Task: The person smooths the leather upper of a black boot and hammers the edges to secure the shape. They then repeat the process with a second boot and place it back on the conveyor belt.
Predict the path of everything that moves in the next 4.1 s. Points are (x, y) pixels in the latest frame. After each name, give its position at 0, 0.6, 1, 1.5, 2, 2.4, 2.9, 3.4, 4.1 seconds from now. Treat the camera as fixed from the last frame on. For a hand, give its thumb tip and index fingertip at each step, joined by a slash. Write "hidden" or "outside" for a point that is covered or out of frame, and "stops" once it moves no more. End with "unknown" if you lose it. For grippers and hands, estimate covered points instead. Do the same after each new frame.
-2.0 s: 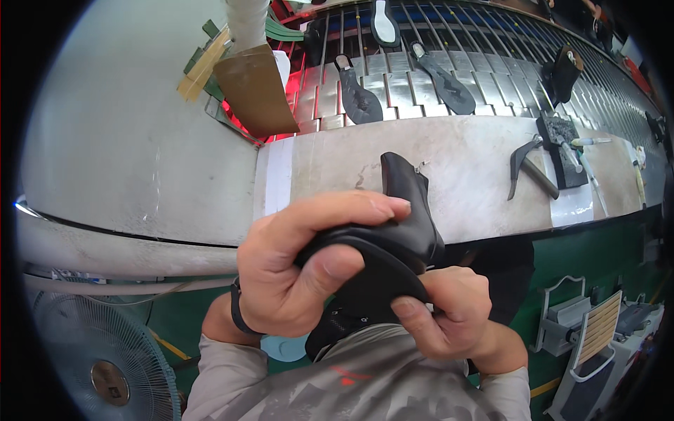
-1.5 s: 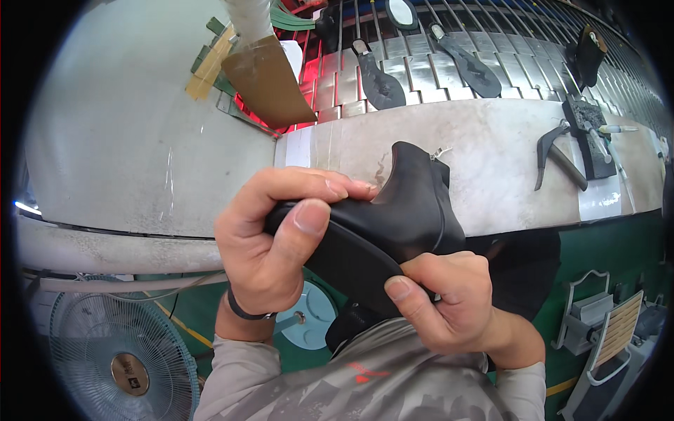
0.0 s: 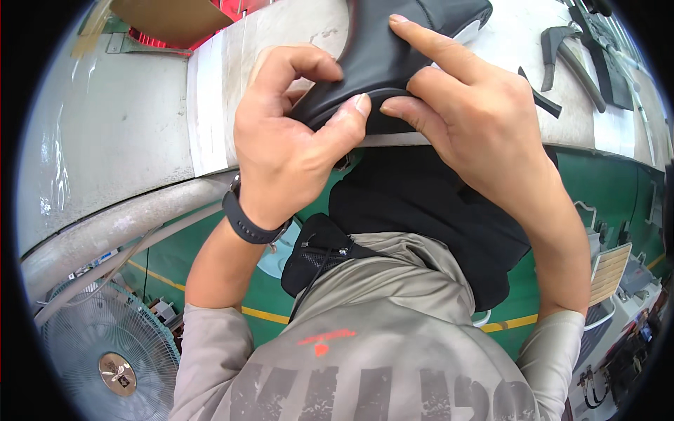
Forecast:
black leather high-heeled ankle boot: (384, 53) (405, 45) (414, 39) (416, 33) (425, 22) (412, 48) (382, 74) (374, 50) (422, 43)
left hand: (353, 100)/(336, 65) (369, 91)/(355, 70) (388, 97)/(365, 76) (401, 105)/(380, 74) (419, 70)/(376, 55) (491, 7)/outside outside outside outside
right hand: (414, 113)/(446, 105) (429, 94)/(449, 89) (428, 102)/(464, 91) (455, 96)/(468, 84) (461, 92)/(472, 81) (571, 76)/(573, 42) (433, 83)/(424, 29) unknown

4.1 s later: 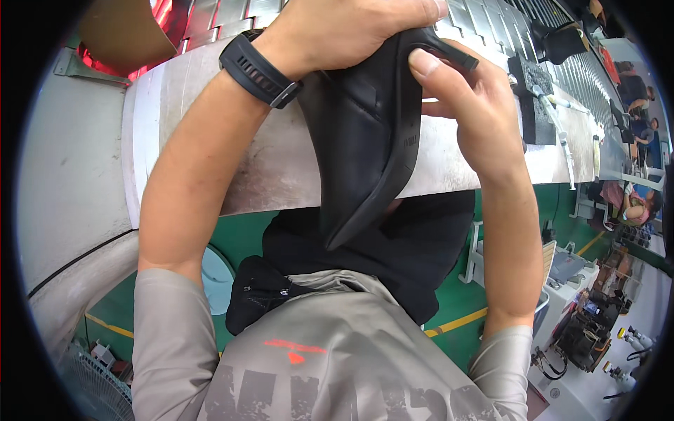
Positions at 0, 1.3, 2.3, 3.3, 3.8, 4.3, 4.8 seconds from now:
black leather high-heeled ankle boot: (363, 116) (365, 126) (338, 120) (318, 113) (318, 107) (348, 126) (368, 117)
left hand: (430, 19)/(423, 16) (438, 23)/(422, 19) (333, 187)/(320, 91) (325, 176)/(337, 111) (331, 185)/(346, 132) (355, 165)/(346, 119) (357, 150)/(344, 123)
right hand: (410, 56)/(410, 52) (387, 127)/(392, 122) (391, 150)/(426, 70) (344, 163)/(371, 121) (374, 155)/(387, 123) (398, 141)/(415, 131) (407, 144)/(434, 131)

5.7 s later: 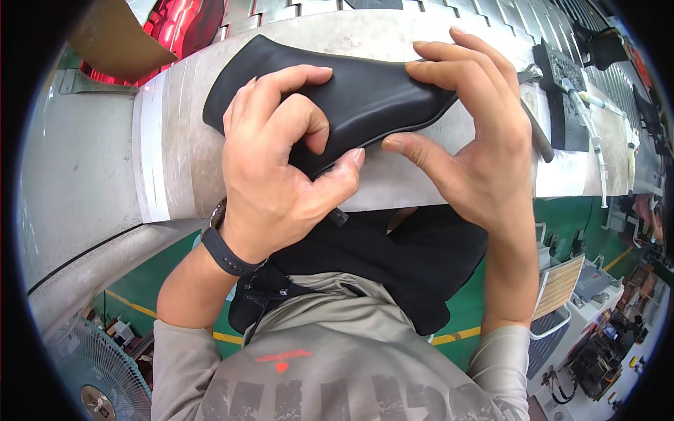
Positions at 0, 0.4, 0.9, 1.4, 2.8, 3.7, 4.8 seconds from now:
black leather high-heeled ankle boot: (342, 103) (361, 98) (368, 112) (366, 115) (394, 100) (367, 111) outside
cobbler's hammer with curved metal head: (534, 121) (508, 109) (515, 215) (450, 232) (566, 96) (533, 214) (541, 128)
left hand: (339, 150)/(303, 143) (378, 128)/(388, 57) (399, 142)/(408, 55) (380, 139)/(415, 54) (429, 74)/(422, 51) (431, 65)/(410, 48) unknown
right hand: (405, 135)/(422, 68) (497, 104)/(511, 73) (473, 182)/(501, 142) (413, 195)/(436, 159) (525, 88)/(506, 62) (490, 215)/(521, 156) (519, 75)/(499, 68)

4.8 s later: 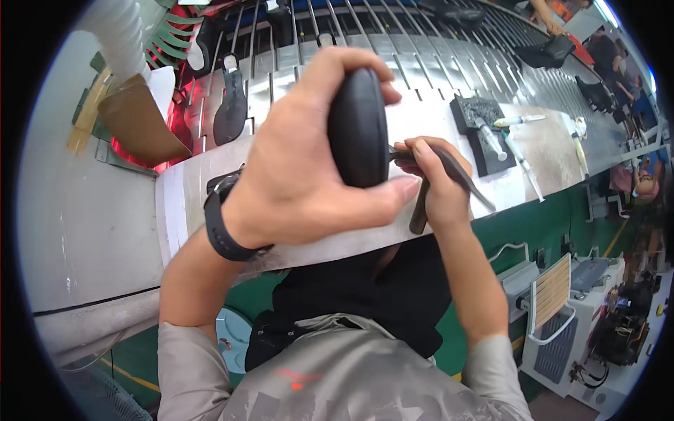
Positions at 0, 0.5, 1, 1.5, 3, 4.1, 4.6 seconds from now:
black leather high-heeled ankle boot: (356, 137) (371, 171) (317, 207) (322, 201) (312, 229) (308, 231) (299, 213)
cobbler's hammer with curved metal head: (440, 171) (516, 238) (422, 335) (405, 350) (410, 203) (405, 187) (422, 156)
left hand: (392, 182)/(384, 72) (402, 203)/(392, 103) (358, 292)/(365, 290) (351, 273)/(347, 261) (368, 285)/(349, 273) (362, 277)/(351, 279) (318, 294)/(284, 270)
right hand: (421, 142)/(411, 140) (486, 281)/(480, 178) (371, 340)/(371, 310) (384, 351)/(392, 331) (382, 184)/(375, 193) (371, 165)/(371, 177) (429, 179)/(419, 159)

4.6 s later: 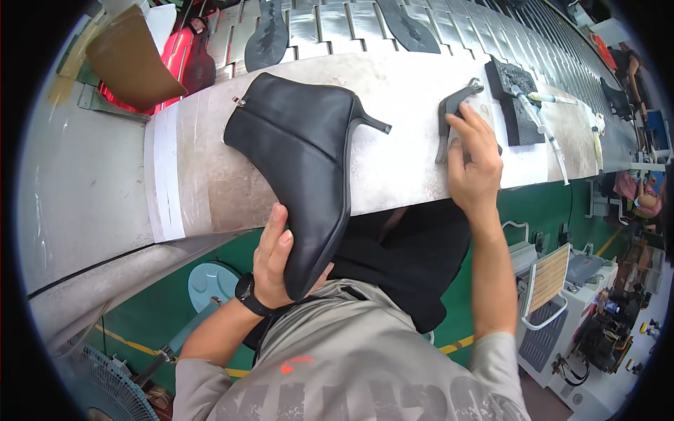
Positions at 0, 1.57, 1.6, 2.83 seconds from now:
black leather high-heeled ankle boot: (305, 163) outside stops
black shoe sole: (406, 25) (406, 25) (406, 25) (403, 55)
left hand: (325, 256)/(290, 228) (336, 179)/(336, 144) (336, 179)/(336, 144) unknown
right hand: (459, 139)/(452, 115) outside outside (384, 91)/(394, 73)

